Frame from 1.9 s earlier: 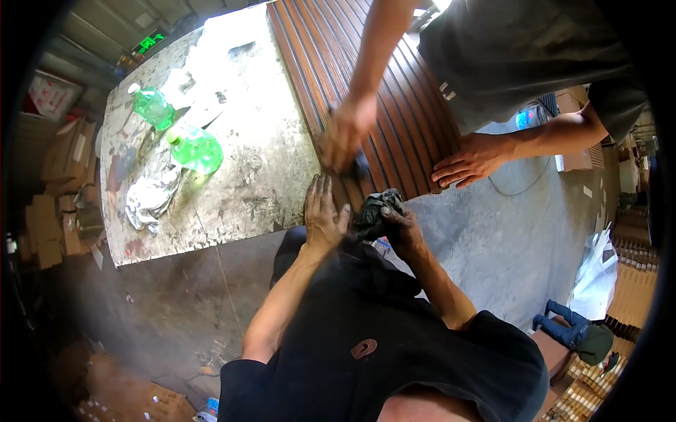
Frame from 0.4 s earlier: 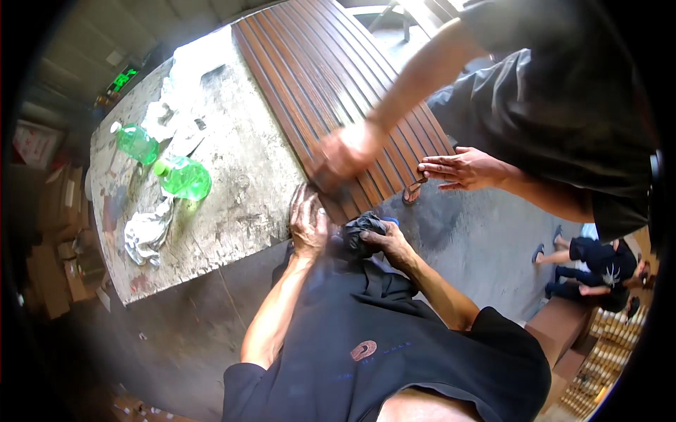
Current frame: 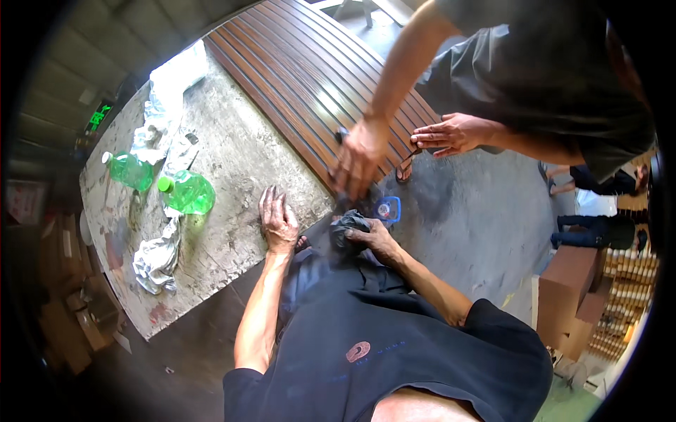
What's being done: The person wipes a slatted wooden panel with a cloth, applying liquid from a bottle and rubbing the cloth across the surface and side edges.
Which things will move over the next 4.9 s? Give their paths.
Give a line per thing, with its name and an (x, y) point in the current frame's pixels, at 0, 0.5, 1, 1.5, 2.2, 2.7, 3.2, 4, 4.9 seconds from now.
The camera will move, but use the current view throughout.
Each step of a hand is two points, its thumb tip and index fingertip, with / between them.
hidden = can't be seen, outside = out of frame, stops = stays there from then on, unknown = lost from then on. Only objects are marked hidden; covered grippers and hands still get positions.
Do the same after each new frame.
crumpled dark gray rag: (348, 229) (336, 248) (339, 250) (338, 254) (335, 253) stops
right hand: (347, 231)/(342, 228) (335, 250)/(332, 245) (338, 254)/(335, 250) (336, 257)/(333, 250) (334, 256)/(329, 249) stops

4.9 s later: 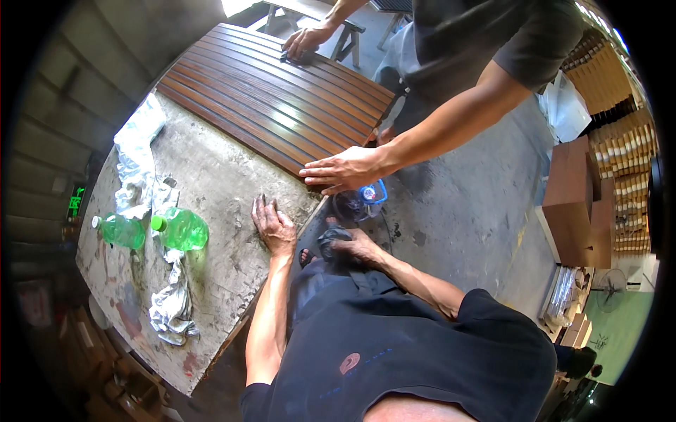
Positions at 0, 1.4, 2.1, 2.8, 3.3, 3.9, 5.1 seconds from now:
crumpled dark gray rag: (334, 243) (334, 243) (332, 240) (344, 207) (342, 206) (342, 206) (337, 182)
right hand: (331, 246)/(328, 238) (330, 245)/(327, 242) (330, 241)/(327, 237) (342, 212)/(338, 212) (342, 207)/(336, 204) (340, 208)/(337, 208) (337, 180)/(326, 178)

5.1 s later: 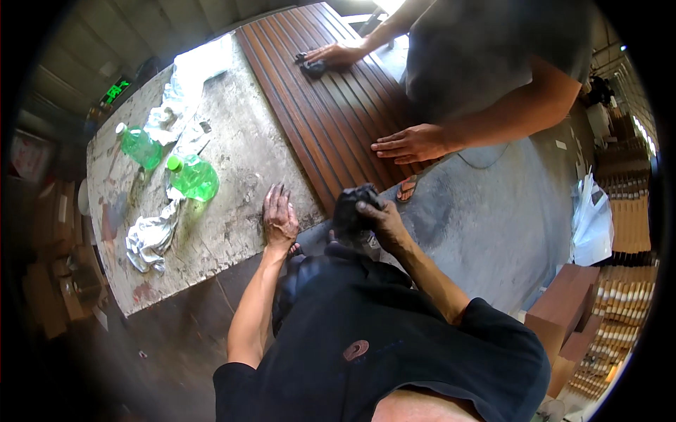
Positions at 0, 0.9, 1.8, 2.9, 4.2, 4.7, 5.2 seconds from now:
crumpled dark gray rag: (356, 209) (299, 152) (313, 191) (316, 216) (318, 214) (301, 193) (266, 175)
left hand: (288, 207)/(287, 190) (288, 211)/(286, 192) (287, 213)/(286, 195) (287, 211)/(284, 193) (290, 207)/(287, 190) (296, 211)/(283, 187) (281, 221)/(274, 208)
right hand: (357, 208)/(349, 200) (311, 163)/(301, 145) (324, 186)/(314, 175) (322, 218)/(316, 219) (320, 217)/(313, 217) (305, 192)/(300, 192) (267, 174)/(267, 179)

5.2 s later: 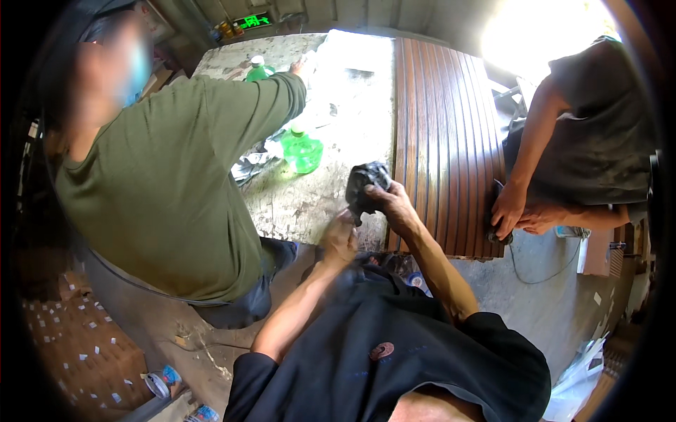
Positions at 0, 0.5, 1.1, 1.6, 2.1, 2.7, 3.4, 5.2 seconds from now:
crumpled dark gray rag: (367, 186) (351, 193) stops
stained white wiping cloth: (254, 164) (254, 164) (254, 164) (230, 161) (243, 187) (258, 211) (443, 234) (425, 69)
left hand: (350, 229)/(352, 216) (308, 214)/(307, 207) (247, 166)/(239, 146) (244, 168)/(240, 159) (238, 195)/(229, 194) (260, 220)/(257, 210) (398, 225)/(395, 212) (409, 229)/(405, 198)
right hand: (369, 186)/(366, 190) (365, 183)/(377, 156) (371, 219)/(372, 200) (362, 228)/(363, 212) (350, 225)/(350, 212) (303, 253)/(307, 220) (461, 244)/(455, 236) (408, 88)/(411, 77)

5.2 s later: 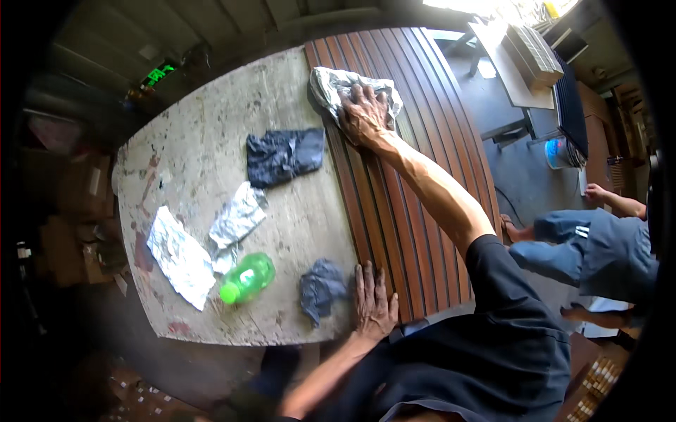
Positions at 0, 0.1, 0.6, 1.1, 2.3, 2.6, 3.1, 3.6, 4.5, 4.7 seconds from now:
stained white wiping cloth: (354, 95) (343, 78) (327, 54) (430, 247) (423, 46) (477, 149) (420, 266) (436, 278) (368, 76) (362, 58)
left hand: (395, 295)/(381, 269) (394, 284)/(377, 259) (389, 287)/(380, 264) (391, 276)/(376, 252) (392, 286)/(377, 261) (393, 279)/(380, 254) (390, 275)/(381, 251) (383, 276)/(375, 252) (377, 281)/(373, 258) (377, 281)/(373, 258)
right hand: (342, 111)/(341, 92) (331, 92)/(331, 75) (319, 68)/(316, 52) (412, 270)/(417, 248) (412, 44)/(420, 34) (468, 146)/(477, 130) (413, 282)/(420, 267) (423, 293)/(429, 280) (356, 99)/(348, 79) (348, 84)/(341, 62)

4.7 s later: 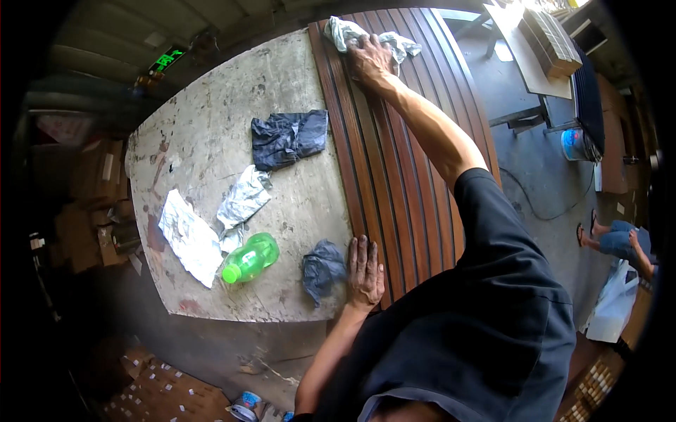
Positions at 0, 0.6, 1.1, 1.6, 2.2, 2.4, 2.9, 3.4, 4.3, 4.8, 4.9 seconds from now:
crumpled dark gray rag: (323, 270) (323, 270) (323, 270) (323, 270) (323, 270) (323, 270) (323, 270) (323, 270) (323, 270) (277, 290) (281, 296)
stained white wiping cloth: (370, 40) (455, 224) (497, 234) (500, 257) (502, 268) (503, 281) (485, 274) (402, 235) (379, 258) (382, 272) (427, 226)
green plastic bottle with green cap: (251, 257) (251, 257) (252, 250) (254, 257) (348, 308) (361, 308) (335, 305) (281, 270) (253, 246) stops
slatted brown wooden panel: (404, 153) (404, 153) (411, 153) (413, 166) (406, 189) stops
left hand: (378, 265)/(374, 242) (304, 294)/(299, 283) (268, 250)/(229, 231) (267, 255)/(246, 241) (344, 308)/(339, 286) (356, 307)/(353, 285) (331, 307)/(324, 284) (285, 275)/(272, 253) (260, 266)/(242, 253) (274, 288)/(268, 274) (291, 296)/(279, 280)
right hand: (356, 66)/(348, 44) (464, 241)/(461, 234) (494, 224)/(495, 228) (520, 251)/(506, 236) (522, 286)/(519, 260) (518, 307)/(517, 275) (500, 280)/(496, 265) (395, 258)/(390, 235) (371, 273)/(355, 255) (385, 287)/(373, 272) (416, 250)/(412, 229)

